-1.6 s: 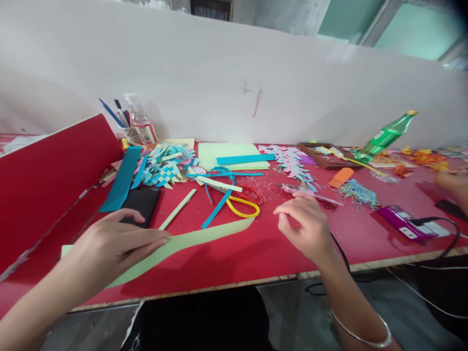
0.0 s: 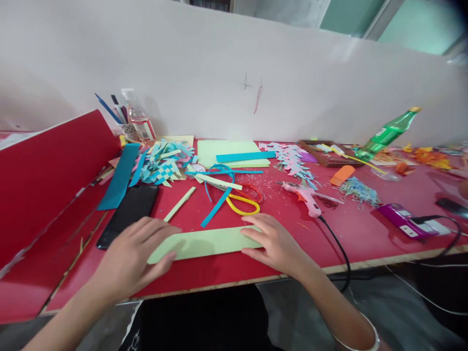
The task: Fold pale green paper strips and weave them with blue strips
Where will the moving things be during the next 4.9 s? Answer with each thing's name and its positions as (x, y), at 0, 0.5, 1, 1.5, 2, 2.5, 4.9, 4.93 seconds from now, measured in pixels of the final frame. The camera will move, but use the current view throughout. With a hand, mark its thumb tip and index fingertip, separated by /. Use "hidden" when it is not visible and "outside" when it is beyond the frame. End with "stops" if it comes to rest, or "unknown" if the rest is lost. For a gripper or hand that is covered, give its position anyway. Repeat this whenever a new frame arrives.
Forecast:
pale green paper strip: (208, 243) (216, 244) (216, 245) (211, 237) (215, 242) (217, 237) (219, 251) (219, 251)
left hand: (170, 251)/(175, 236) (199, 257)/(203, 236) (197, 259)/(205, 238) (192, 247)/(200, 248) (196, 269)/(211, 255) (187, 266)/(196, 238) (191, 179)/(190, 166) (196, 182)/(197, 175)
right hand: (245, 248)/(242, 235) (234, 249)/(230, 231) (236, 248)/(230, 231) (245, 237)/(238, 241) (239, 260)/(234, 259) (250, 235)/(244, 240) (218, 186)/(214, 195) (218, 186)/(215, 195)

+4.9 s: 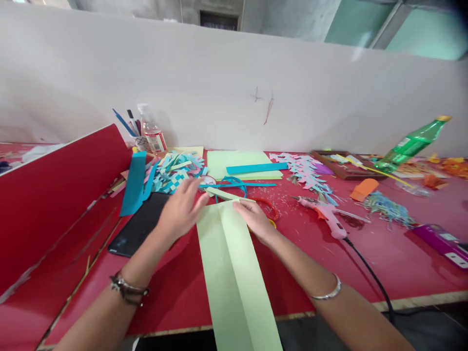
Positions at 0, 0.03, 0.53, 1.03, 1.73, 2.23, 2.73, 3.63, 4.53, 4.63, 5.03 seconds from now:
pale green paper strip: (234, 278) (234, 278) (237, 279) (235, 283) (234, 281) (235, 280) (234, 278) (228, 274) (227, 270) (225, 269) (224, 267)
left hand: (204, 194)/(203, 180) (209, 197)/(209, 189) (219, 206)/(213, 220) (219, 206)/(209, 221) (214, 202)/(216, 211) (211, 201)/(208, 211) (210, 199)/(214, 203) (212, 202)/(210, 216) (217, 206)/(216, 216) (218, 207)/(216, 216) (210, 202)/(205, 216)

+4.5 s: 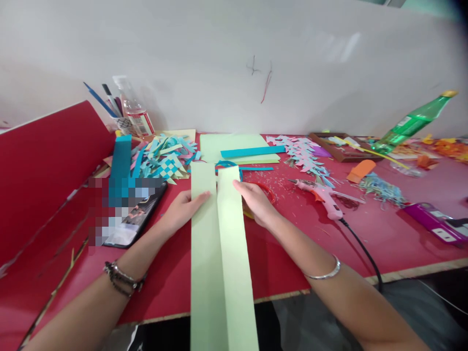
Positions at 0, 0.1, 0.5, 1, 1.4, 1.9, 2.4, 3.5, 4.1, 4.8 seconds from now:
pale green paper strip: (223, 255) (221, 255) (220, 253) (221, 242) (218, 237) (218, 224) (220, 214) (221, 207) (217, 200) (225, 192)
left hand: (210, 191)/(210, 202) (211, 192)/(210, 203) (203, 187)/(199, 202) unknown
right hand: (232, 183)/(232, 195) (230, 185)/(233, 200) (228, 189)/(230, 201) (229, 187)/(233, 200) (226, 190)/(227, 201) (228, 188)/(236, 201) (232, 183)/(231, 196) (231, 182)/(236, 199) (225, 192)/(233, 205) unknown

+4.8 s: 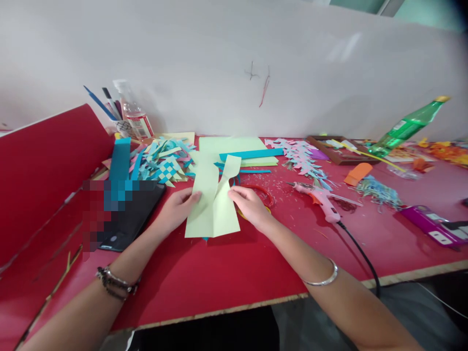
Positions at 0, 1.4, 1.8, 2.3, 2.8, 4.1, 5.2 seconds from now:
pale green paper strip: (223, 195) (223, 185) (223, 185) (225, 184) (224, 185) (220, 188) (195, 221)
pale green paper strip: hidden (194, 182) (192, 182) (179, 168) hidden (97, 201) (91, 212)
left hand: (202, 191)/(204, 198) (203, 190)/(201, 205) (197, 187)/(196, 201) (183, 170)/(179, 168) unknown

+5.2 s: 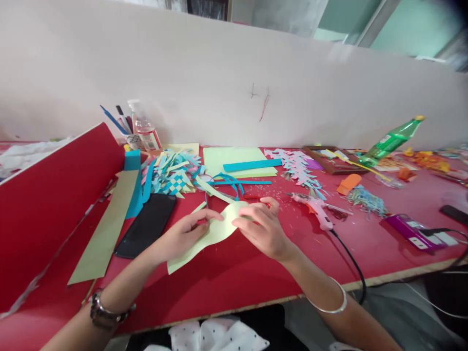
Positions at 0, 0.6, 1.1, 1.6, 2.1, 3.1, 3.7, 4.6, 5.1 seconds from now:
pale green paper strip: (212, 232) (235, 244) (225, 249) (224, 249) (223, 249) (224, 248) (219, 250) (218, 250) (225, 246)
left hand: (212, 222)/(221, 219) (216, 264)/(218, 256) (210, 253)/(204, 259) (207, 252)/(198, 257) (189, 254)/(191, 257) (211, 271)/(216, 245) (202, 255)/(196, 258) (188, 251)/(187, 253) (212, 295)/(221, 257)
right hand: (240, 225)/(233, 225) (236, 254)/(236, 257) (230, 249)/(236, 250) (230, 244)/(237, 245) (231, 243)/(236, 245) (231, 243)/(236, 246) (221, 248)/(230, 251) stops

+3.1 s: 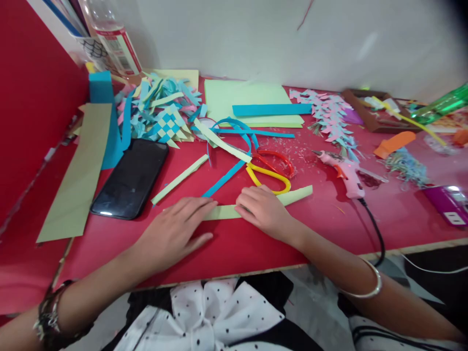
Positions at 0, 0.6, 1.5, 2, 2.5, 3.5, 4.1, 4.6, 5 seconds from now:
left hand: (210, 236)/(216, 208) (199, 218)/(192, 220) (182, 213)/(182, 214) (210, 260)/(223, 222) (198, 266)/(210, 222) (232, 269)/(237, 225) (241, 271)/(244, 222) stops
right hand: (235, 207)/(241, 210) (223, 212)/(233, 215) (225, 207)/(233, 215) (224, 208)/(232, 214) (232, 213)/(244, 212) (248, 213)/(255, 216) (248, 211)/(256, 216) (281, 207)/(286, 213) (296, 205)/(303, 216)

